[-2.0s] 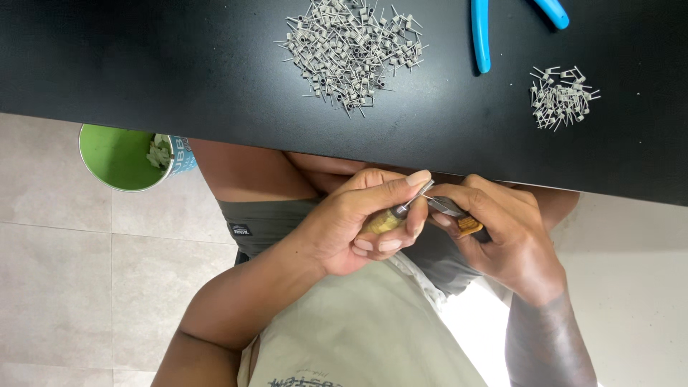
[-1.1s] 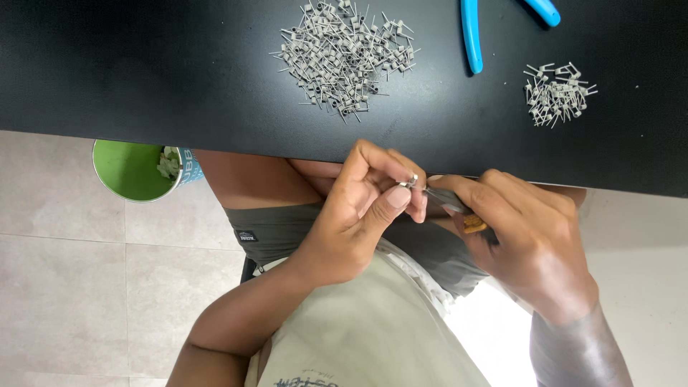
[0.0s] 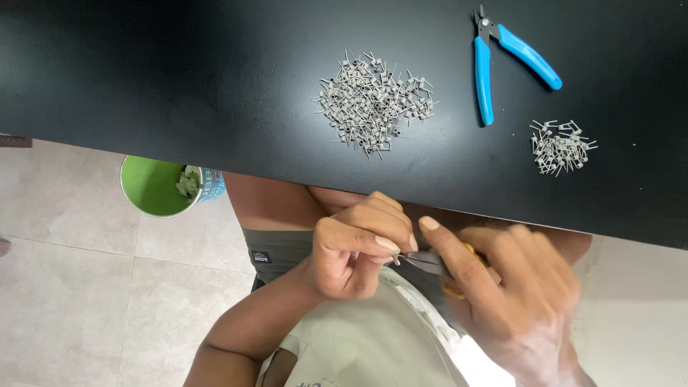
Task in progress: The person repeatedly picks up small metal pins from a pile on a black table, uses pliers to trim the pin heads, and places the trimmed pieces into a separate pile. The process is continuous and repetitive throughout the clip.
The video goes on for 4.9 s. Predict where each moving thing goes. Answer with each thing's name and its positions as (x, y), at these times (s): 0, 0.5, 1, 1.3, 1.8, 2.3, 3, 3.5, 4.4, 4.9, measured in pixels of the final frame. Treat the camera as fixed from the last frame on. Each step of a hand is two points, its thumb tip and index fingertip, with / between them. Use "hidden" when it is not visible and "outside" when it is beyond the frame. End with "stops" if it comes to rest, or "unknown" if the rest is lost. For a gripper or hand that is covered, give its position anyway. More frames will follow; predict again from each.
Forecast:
yellow and black handled pliers: (446, 272) (451, 265) (453, 269) (446, 293) (431, 292) (424, 296) (423, 306) (493, 296) (420, 271) (421, 279)
metal rod tool with yellowish handle: (394, 258) (397, 267) (391, 267) (394, 275) (394, 279) (375, 280) (368, 319) (366, 217) (377, 244) (386, 243)
small coiled metal pin: (397, 256) (398, 264) (393, 265) (393, 269) (392, 275) (376, 276) (370, 316) (394, 207) (408, 234) (409, 239)
left hand: (378, 250)/(388, 251) (385, 256)/(394, 262) (383, 254)/(391, 261) (381, 267)/(387, 275) (377, 263)/(386, 271) (371, 256)/(373, 274) (367, 305)/(368, 302) (400, 196)/(390, 209) (407, 224)/(389, 238) (406, 228)/(389, 239)
right hand: (446, 258)/(431, 222) (451, 235)/(419, 221) (441, 261)/(424, 233) (433, 267)/(428, 241) (436, 267)/(413, 242) (446, 264)/(406, 247) (429, 277)/(406, 272) (464, 277)/(461, 256) (399, 274)/(399, 247) (398, 275)/(399, 260)

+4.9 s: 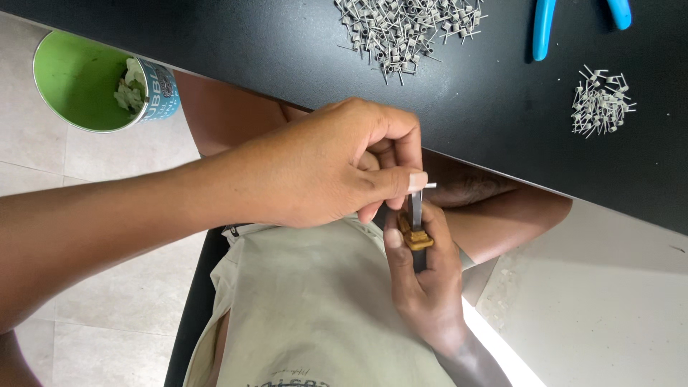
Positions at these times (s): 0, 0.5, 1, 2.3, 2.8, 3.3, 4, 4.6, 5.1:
yellow and black handled pliers: (418, 236) (418, 239) (485, 243) (496, 77) (527, 95) (554, 223) (429, 217) stops
metal rod tool with yellowish handle: (398, 192) (394, 192) (427, 192) (392, 257) (399, 232) (429, 201) (380, 178) (379, 167) (393, 176)
small coiled metal pin: (418, 190) (410, 192) (437, 195) hidden hidden hidden hidden hidden hidden
small coiled metal pin: hidden hidden hidden hidden hidden (487, 191) (418, 165) (414, 159) (411, 172)
left hand: (426, 176)/(403, 188) (421, 178)/(398, 190) (440, 175)/(412, 194) (420, 270)/(408, 289) (430, 254)/(436, 255) (458, 221)/(494, 174) (407, 177)/(408, 170) (395, 167)/(406, 154) (408, 182)/(413, 188)
right hand: (394, 230)/(394, 212) (395, 233)/(399, 204) (448, 238)/(447, 199) (491, 62)/(489, 24) (491, 68)/(514, 70) (484, 191)/(496, 192) (407, 211)/(409, 180) (401, 209)/(397, 187) (402, 212)/(399, 196)

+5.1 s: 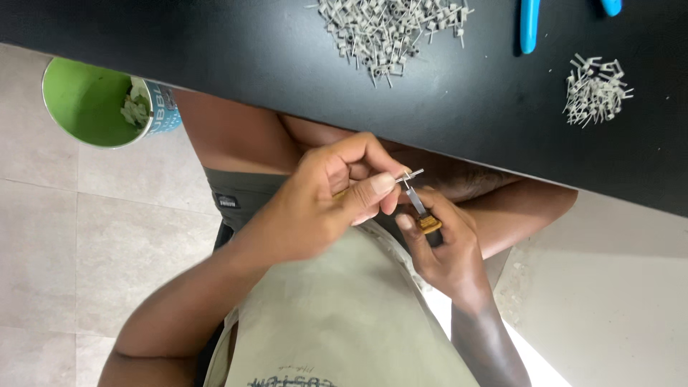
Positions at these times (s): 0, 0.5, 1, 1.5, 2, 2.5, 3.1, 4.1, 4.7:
yellow and black handled pliers: (428, 220) (432, 217) (433, 236) (470, 319) (460, 279) (447, 238) (445, 238) (455, 229) (462, 218)
metal rod tool with yellowish handle: (387, 184) (393, 182) (365, 192) (404, 349) (394, 330) (416, 195) (415, 196) (417, 194) (410, 185)
small coiled metal pin: (406, 177) (411, 175) (411, 189) (411, 248) (412, 320) (431, 190) (430, 190) (423, 191) (416, 179)
left hand: (401, 189)/(407, 194) (400, 176)/(405, 185) (408, 184)/(403, 211) (414, 353)/(399, 386) (410, 308)/(367, 360) (421, 191)/(423, 208) (421, 194)/(418, 209) (427, 180)/(419, 231) (409, 188)/(413, 176)
right hand: (401, 216)/(398, 200) (406, 211)/(402, 199) (407, 232)/(404, 205) (463, 313)/(437, 282) (439, 242)/(431, 240) (424, 234)/(422, 198) (419, 224)/(425, 196) (438, 211)/(432, 196) (453, 198)/(439, 187)

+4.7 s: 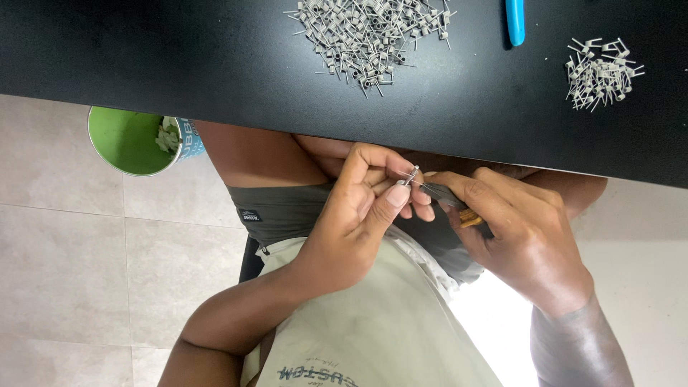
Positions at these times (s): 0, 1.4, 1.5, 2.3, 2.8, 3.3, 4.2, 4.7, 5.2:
yellow and black handled pliers: (464, 212) (429, 234) (428, 235) (436, 242) (414, 261) (411, 266) (402, 283) (478, 258) (417, 229)
metal rod tool with yellowish handle: (403, 184) (367, 241) (371, 242) (364, 253) (361, 258) (358, 256) (335, 311) (352, 203) (381, 188)
small coiled metal pin: (412, 177) (369, 235) (372, 238) (366, 247) (363, 249) (358, 248) (339, 301) (369, 203) (407, 187)
left hand: (401, 187)/(406, 175) (352, 234)/(367, 233) (357, 230)/(368, 238) (347, 233)/(357, 236) (356, 242)/(352, 249) (338, 252)/(355, 249) (334, 289)/(331, 289) (380, 194)/(374, 207) (411, 176)/(384, 196)
right hand: (454, 193)/(437, 183) (436, 207)/(403, 180) (421, 220)/(396, 183) (417, 241)/(402, 194) (435, 229)/(391, 206) (402, 241)/(388, 211) (402, 245)/(383, 240) (440, 261)/(430, 215) (393, 233)/(392, 201)

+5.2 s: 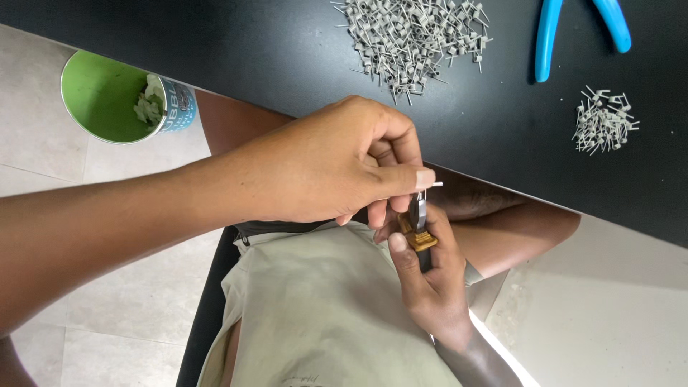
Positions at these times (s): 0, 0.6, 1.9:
metal rod tool with yellowish handle: (403, 189) (379, 204) (386, 203)
small coiled metal pin: (423, 192) (412, 195) (402, 205)
left hand: (435, 181)/(405, 197) (420, 183)/(397, 193) (409, 192)/(385, 203)
right hand: (398, 237)/(398, 206) (393, 238)/(397, 206) (388, 241)/(386, 222)

